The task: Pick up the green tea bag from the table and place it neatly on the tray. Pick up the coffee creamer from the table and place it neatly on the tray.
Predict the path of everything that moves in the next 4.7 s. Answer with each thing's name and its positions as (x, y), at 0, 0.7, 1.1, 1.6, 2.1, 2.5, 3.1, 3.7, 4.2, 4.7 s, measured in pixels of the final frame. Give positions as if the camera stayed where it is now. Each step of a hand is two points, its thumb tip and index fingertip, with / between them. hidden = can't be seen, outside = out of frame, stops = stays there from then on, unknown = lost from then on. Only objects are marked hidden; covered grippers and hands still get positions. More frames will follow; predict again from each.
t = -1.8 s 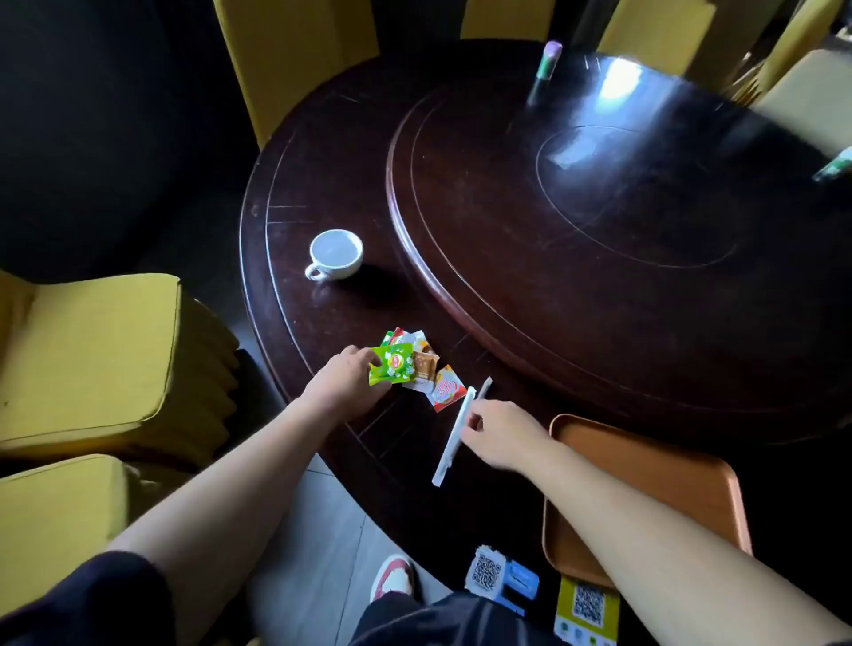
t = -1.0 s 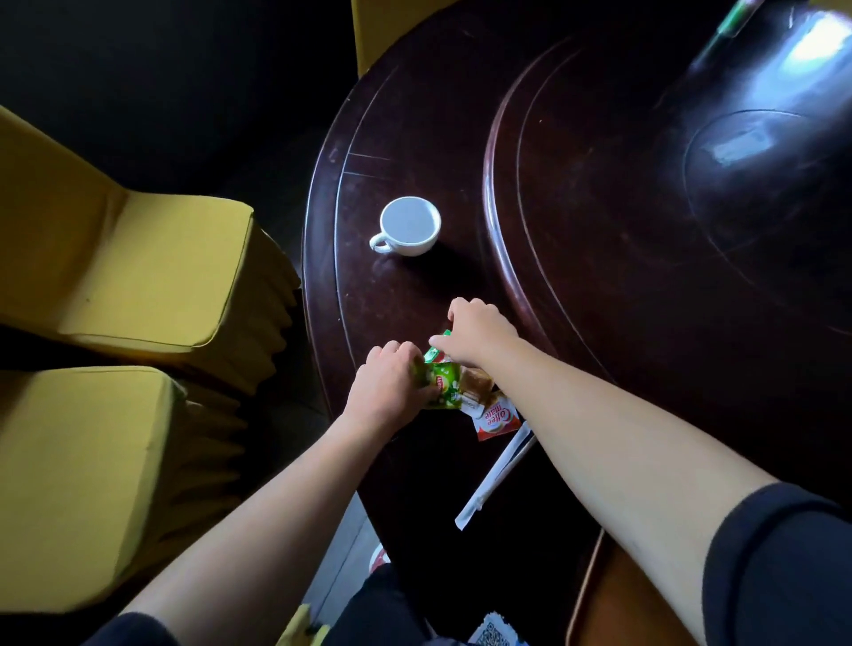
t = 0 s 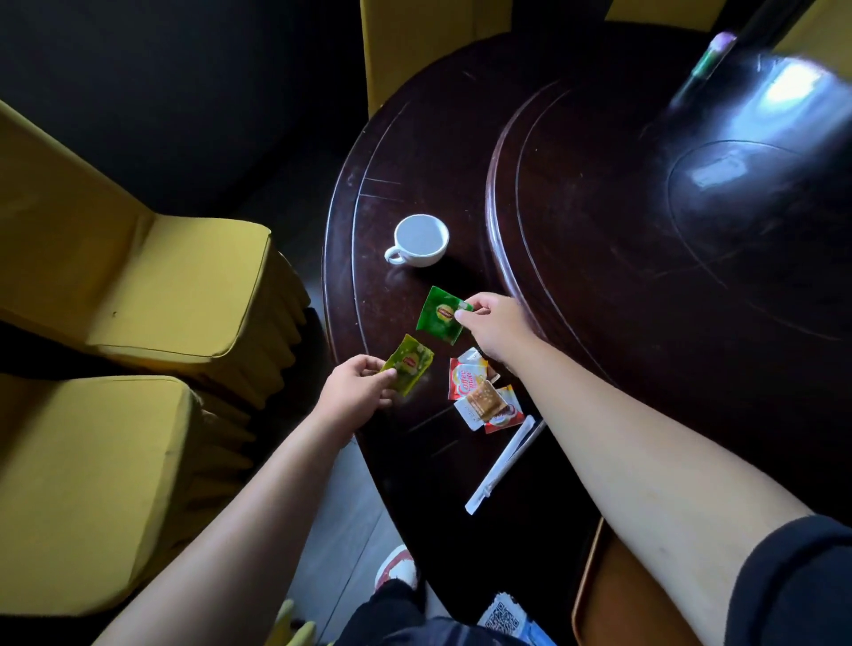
light green tea bag: (407, 364) (575, 471) (653, 548) (655, 539) (645, 523) (650, 518) stops
dark green tea bag: (443, 314) (622, 504) (692, 582) (683, 563) (686, 549) (686, 541) stops
left hand: (392, 373)/(387, 375) (551, 473)/(549, 477) (638, 562)/(632, 561) (651, 571)/(648, 540) (627, 562)/(647, 544) (638, 551)/(648, 535) (593, 504)/(584, 489) (464, 406)/(449, 390) (474, 387)/(453, 366) (460, 372)/(457, 366)
right hand: (457, 313)/(458, 318) (645, 509)/(638, 507) (720, 586)/(716, 585) (698, 594)/(697, 563) (690, 578)/(690, 544) (693, 571)/(692, 535) (672, 524)/(680, 533) (544, 435)/(545, 428) (502, 418)/(505, 376) (516, 400)/(523, 396)

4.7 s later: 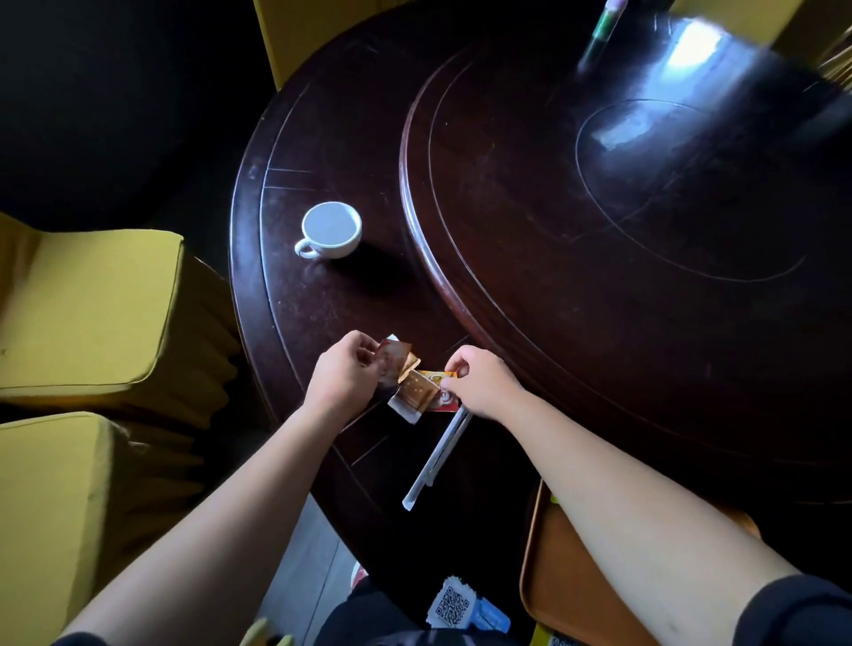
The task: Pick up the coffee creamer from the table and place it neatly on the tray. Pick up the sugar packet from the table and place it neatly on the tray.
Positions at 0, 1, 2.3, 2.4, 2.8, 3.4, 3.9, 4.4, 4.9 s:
red and white creamer packet: (390, 360) (537, 509) (565, 536) (564, 537) (568, 526) (570, 523) (558, 517) stops
red and white creamer packet: (442, 392) (604, 541) (617, 566) (616, 562) (619, 551) (622, 550) hidden hidden hidden
left hand: (385, 363)/(380, 357) (546, 502)/(548, 497) (569, 576)/(578, 550) (573, 577)/(577, 553) (582, 563)/(580, 544) (588, 559)/(571, 538) (471, 470)/(455, 454) (387, 382)/(365, 362) (403, 362)/(385, 346)
right hand: (445, 382)/(451, 378) (618, 521)/(603, 511) (625, 593)/(615, 556) (625, 586)/(615, 552) (636, 582)/(618, 548) (625, 562)/(624, 544) (546, 490)/(556, 496) (437, 423)/(445, 401) (425, 402)/(403, 385)

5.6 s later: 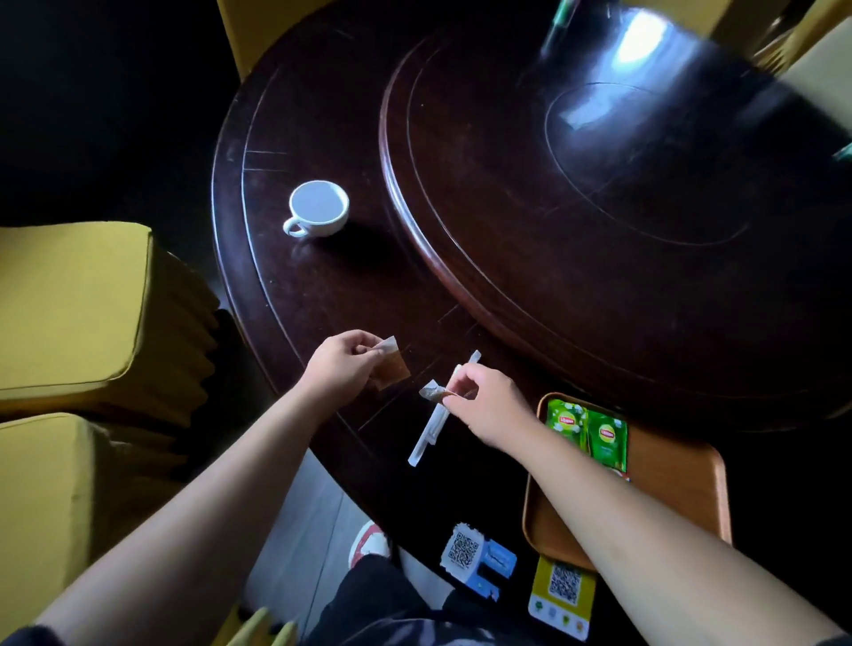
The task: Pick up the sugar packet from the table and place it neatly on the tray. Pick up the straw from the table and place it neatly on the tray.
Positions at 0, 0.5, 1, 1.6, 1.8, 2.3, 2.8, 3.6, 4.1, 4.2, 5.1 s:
brown sugar packet: (387, 364) (516, 464) (564, 524) (558, 515) (561, 514) (564, 518) stops
brown sugar packet: (435, 393) (568, 483) (599, 533) (597, 530) (601, 532) (605, 532) stops
paper-wrapped straw: (430, 429) (430, 429) (430, 429) (430, 429) (430, 429) (430, 429) (430, 429) (442, 409) (448, 423) (448, 425) (455, 432)
paper-wrapped straw: (445, 414) (445, 414) (445, 414) (445, 414) (445, 414) (445, 414) (445, 414) (454, 393) (463, 412) (465, 415) (475, 427)
left hand: (384, 349)/(385, 353) (528, 446)/(526, 451) (595, 512)/(571, 505) (593, 579)/(584, 540) (593, 581)/(585, 537) (591, 557)/(571, 528) (466, 434)/(446, 410) (435, 417)/(437, 410) (435, 427)/(441, 422) (437, 426)/(440, 422) (446, 433)/(446, 437)
right hand: (449, 400)/(453, 399) (577, 484)/(584, 486) (613, 541)/(623, 546) (615, 557)/(601, 526) (615, 557)/(603, 526) (611, 544)/(608, 521) (547, 458)/(535, 440) (466, 396)/(459, 384) (484, 408)/(473, 402) (481, 414)/(473, 405) (485, 430)/(483, 420)

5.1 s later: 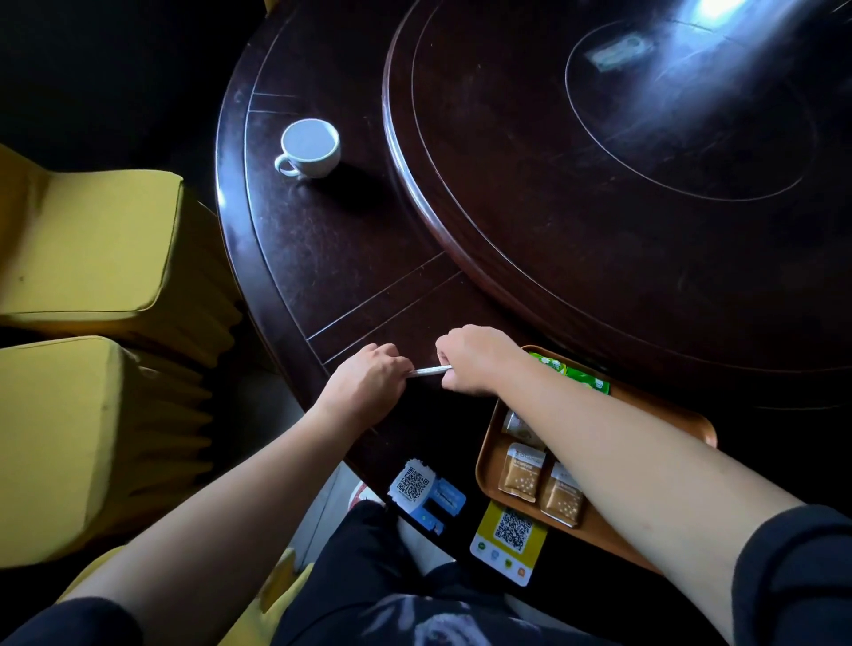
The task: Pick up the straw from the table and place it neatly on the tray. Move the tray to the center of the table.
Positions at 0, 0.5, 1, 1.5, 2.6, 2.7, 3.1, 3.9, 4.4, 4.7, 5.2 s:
paper-wrapped straw: (421, 373) (492, 363) (622, 426) (642, 478) (621, 476) (618, 475) (691, 299) stops
paper-wrapped straw: (442, 370) (500, 363) (636, 443) (666, 495) (651, 490) (650, 489) (718, 311) stops
brown tray: (595, 459) (595, 459) (595, 459) (595, 459) (595, 459) (595, 459) (595, 459) (594, 460) (569, 440) (582, 379) (652, 296)
left hand: (408, 371)/(411, 377) (491, 392)/(488, 400) (634, 465)/(628, 473) (653, 512)/(657, 519) (641, 532)/(660, 470) (639, 528)/(660, 470) (612, 472)/(607, 426) (498, 422)/(499, 405) (461, 398)/(467, 382) (478, 324)/(481, 314) (557, 242)/(561, 246)
right hand: (449, 373)/(449, 363) (509, 357)/(511, 357) (659, 444)/(647, 438) (692, 489)/(685, 488) (667, 517)/(674, 470) (669, 516)/(675, 470) (692, 512)/(696, 478) (704, 514)/(704, 503) (684, 500)/(688, 490) (697, 444)/(704, 432) (761, 340)/(758, 350)

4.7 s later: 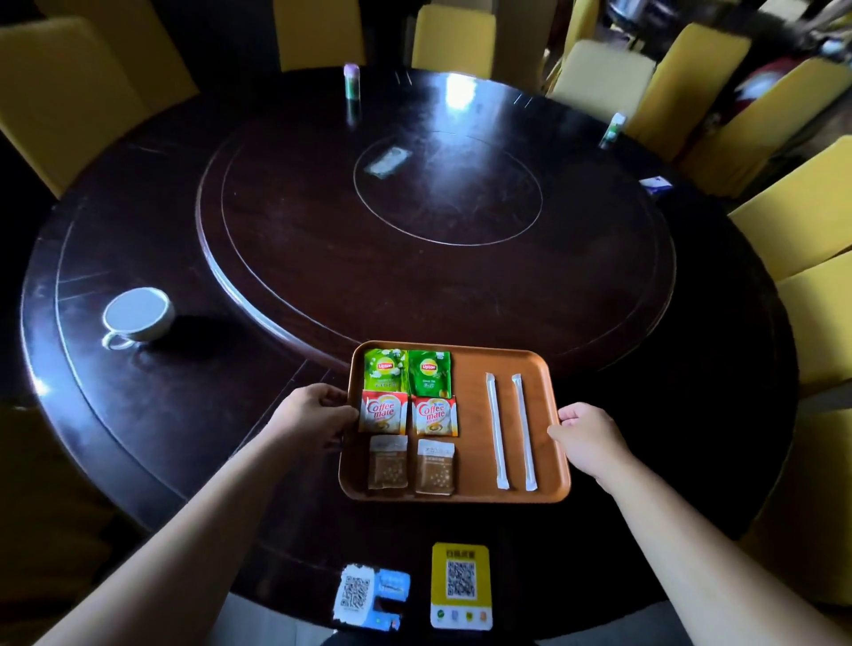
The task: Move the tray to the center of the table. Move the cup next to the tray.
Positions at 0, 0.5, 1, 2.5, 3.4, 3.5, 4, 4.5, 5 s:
brown tray: (454, 421) (476, 333) (483, 306) stops
white cup: (138, 316) (138, 316) (138, 316) (138, 316) (152, 311) (170, 305) (327, 301) (379, 289) (376, 288)
left hand: (352, 416)/(353, 406) (390, 322)/(395, 324) (410, 296)/(414, 297) (157, 379)/(138, 378) (182, 329)/(126, 302) (199, 327)/(145, 298) (347, 324)/(310, 289) (400, 312)/(365, 274) (382, 315)/(348, 267)
right hand: (553, 429)/(555, 418) (557, 334)/(561, 341) (550, 308)/(550, 313) (316, 368)/(320, 356) (313, 381)/(299, 339) (322, 385)/(302, 344) (382, 400)/(372, 361) (391, 408)/(373, 365) (390, 406)/(372, 364)

